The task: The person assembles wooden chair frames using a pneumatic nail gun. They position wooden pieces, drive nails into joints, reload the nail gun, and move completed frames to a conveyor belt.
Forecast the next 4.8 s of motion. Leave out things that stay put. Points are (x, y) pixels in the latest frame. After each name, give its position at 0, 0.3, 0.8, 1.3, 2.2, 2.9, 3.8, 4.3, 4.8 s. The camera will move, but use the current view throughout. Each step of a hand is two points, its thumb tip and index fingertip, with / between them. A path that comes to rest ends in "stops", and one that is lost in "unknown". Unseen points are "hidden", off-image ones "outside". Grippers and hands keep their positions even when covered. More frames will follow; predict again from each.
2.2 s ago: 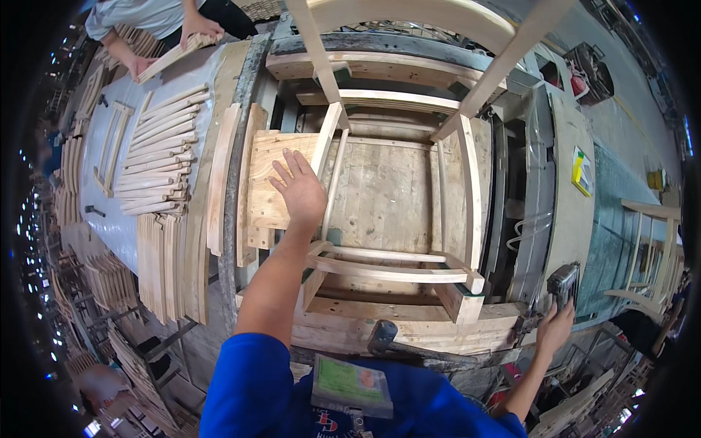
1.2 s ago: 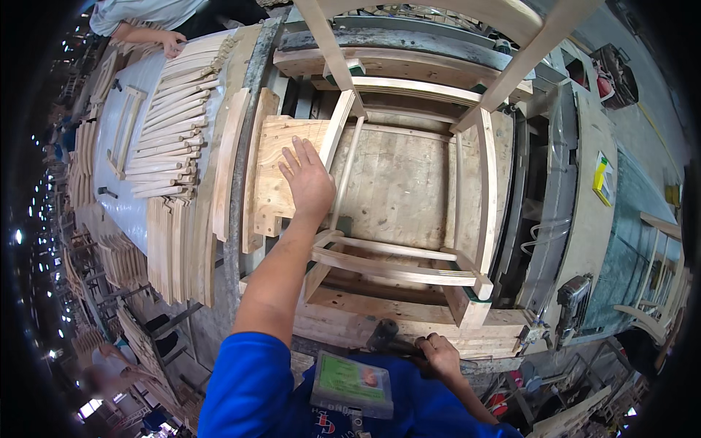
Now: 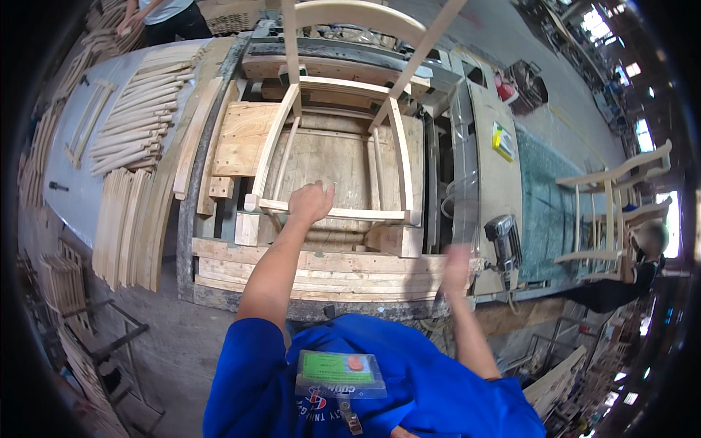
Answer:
pneumatic nail gun: (504, 242) (504, 242) (504, 242) (504, 242) (498, 228) (403, 173) (408, 171) (493, 205) (495, 223)
black rubber mallet: (458, 235) (573, 187) (508, 221) (328, 284) (369, 272) stops
left hand: (332, 186)/(320, 192) (321, 191)/(310, 193) (323, 189)/(313, 191) (323, 194)/(315, 195) (346, 202)/(341, 199) (428, 200)/(436, 204) (436, 203)/(440, 209) (370, 199)/(365, 195) (361, 204)/(351, 205)
right hand: (466, 239)/(456, 237) (566, 215)/(544, 220) (492, 241)/(478, 250) (345, 293)/(350, 281) (498, 232)/(505, 224) (391, 157)/(396, 174) (405, 151)/(403, 170) (491, 217)/(498, 212) (489, 236)/(503, 222)

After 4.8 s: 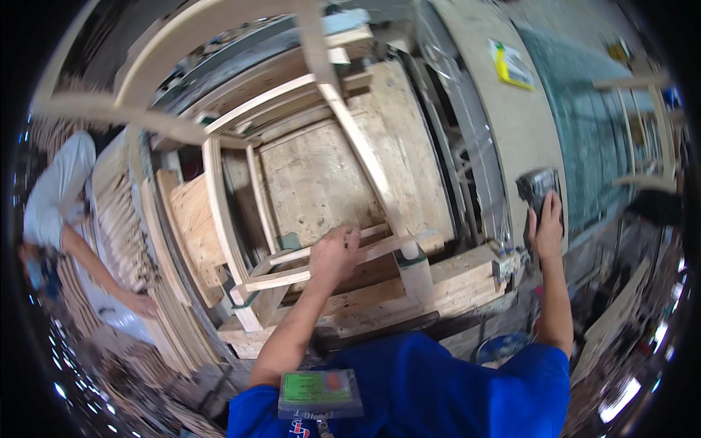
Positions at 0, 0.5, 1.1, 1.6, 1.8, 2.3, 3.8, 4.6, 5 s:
pneumatic nail gun: (541, 197) (547, 192) (544, 192) (538, 197) (557, 189) (369, 228) (321, 206) (291, 125) (283, 130)
left hand: (356, 233)/(348, 233) (346, 234)/(342, 238) (350, 234)/(344, 236) (355, 233)/(348, 230) (357, 234)/(354, 228) (427, 246)/(449, 243) (320, 224)/(363, 212) (280, 131)/(294, 129) (279, 131)/(293, 130)
right hand: (535, 211)/(551, 190) (533, 212)/(550, 190) (534, 212)/(550, 192) (535, 208)/(549, 189) (557, 197)/(569, 174) (359, 203)/(385, 222) (347, 207)/(360, 185) (312, 150)/(308, 125) (311, 152)/(312, 127)

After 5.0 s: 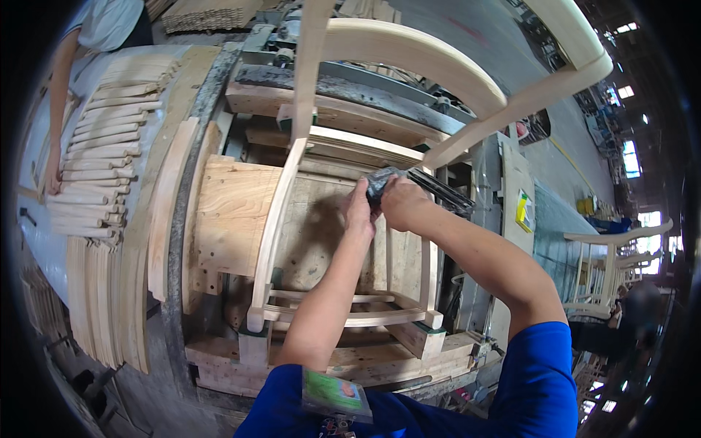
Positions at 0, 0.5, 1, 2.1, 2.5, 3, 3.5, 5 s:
pneumatic nail gun: (396, 186) (383, 209) (468, 298) outside outside outside (368, 429) (368, 423)
left hand: (364, 177)/(369, 182) (365, 202)/(377, 209) (431, 360)/(421, 332) outside/(429, 435) outside outside/(325, 427) (361, 411)/(362, 409) (377, 402)/(384, 395)
right hand: (389, 213)/(394, 192) (401, 237)/(386, 209) (494, 299)/(481, 290) outside outside (450, 388)/(453, 385) (450, 366)/(450, 364) (436, 374)/(435, 369)

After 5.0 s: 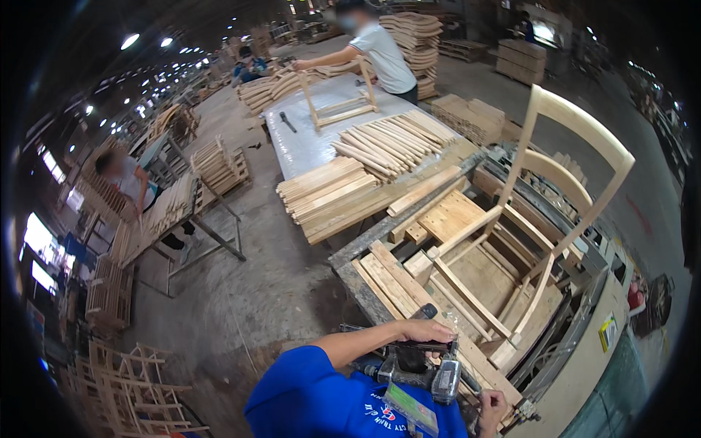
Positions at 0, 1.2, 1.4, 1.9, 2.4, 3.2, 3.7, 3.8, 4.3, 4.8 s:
thin metal pick tool: hidden (461, 345) (462, 344) (466, 341) (475, 324) hidden hidden hidden hidden (480, 314)
right hand: (484, 392)/(485, 391) (464, 352)/(463, 352) (465, 351)/(465, 350) (462, 353)/(464, 356) (462, 353)/(468, 344) (465, 355)/(463, 357) (466, 349)/(462, 357) (466, 349)/(464, 355) (464, 360)/(465, 365) (470, 346)/(473, 333)

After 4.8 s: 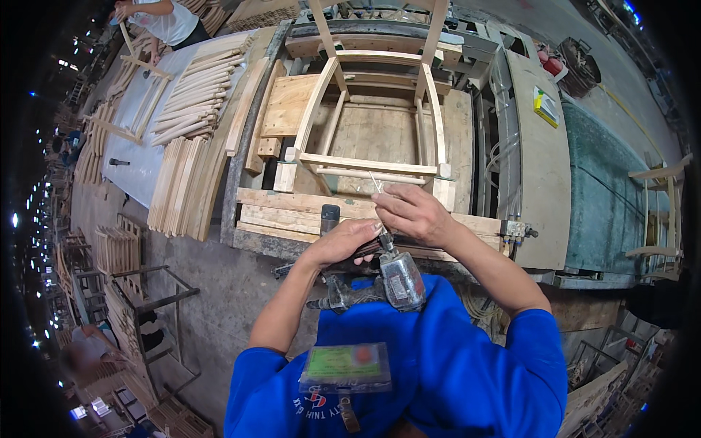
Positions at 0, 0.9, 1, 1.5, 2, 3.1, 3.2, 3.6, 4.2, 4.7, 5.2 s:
thin metal pick tool: (376, 184) (390, 211) (389, 215) hidden hidden hidden hidden (413, 214) (412, 218) stops
left hand: (379, 225)/(382, 244) (362, 219)/(372, 238) (358, 218)/(368, 239) (345, 215)/(352, 239) (350, 218)/(355, 239) (358, 218)/(369, 236) (360, 219)/(370, 239) (366, 217)/(375, 238) (364, 220)/(377, 239) (371, 219)/(382, 237) (378, 221)/(386, 238)
right hand: (394, 224)/(384, 210) (385, 218)/(389, 225) (386, 224)/(387, 231) (391, 232)/(377, 254) (381, 239)/(372, 261) (387, 232)/(363, 252) (392, 230)/(375, 250) (402, 218)/(395, 221) (387, 232)/(389, 238) (391, 237)/(387, 230) (386, 241)/(395, 237)

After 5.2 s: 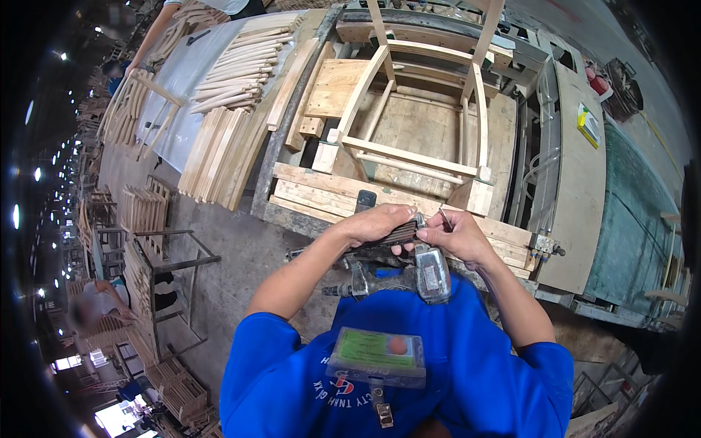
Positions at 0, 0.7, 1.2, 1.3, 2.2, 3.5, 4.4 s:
thin metal pick tool: (444, 218) (476, 227) (456, 223) (455, 223) (443, 218) hidden hidden
right hand: (419, 234)/(427, 232) (483, 209)/(468, 211) (467, 218)/(451, 219) (463, 219)/(449, 221) (456, 209)/(448, 214) (464, 212)/(456, 201) (432, 231)/(432, 224)

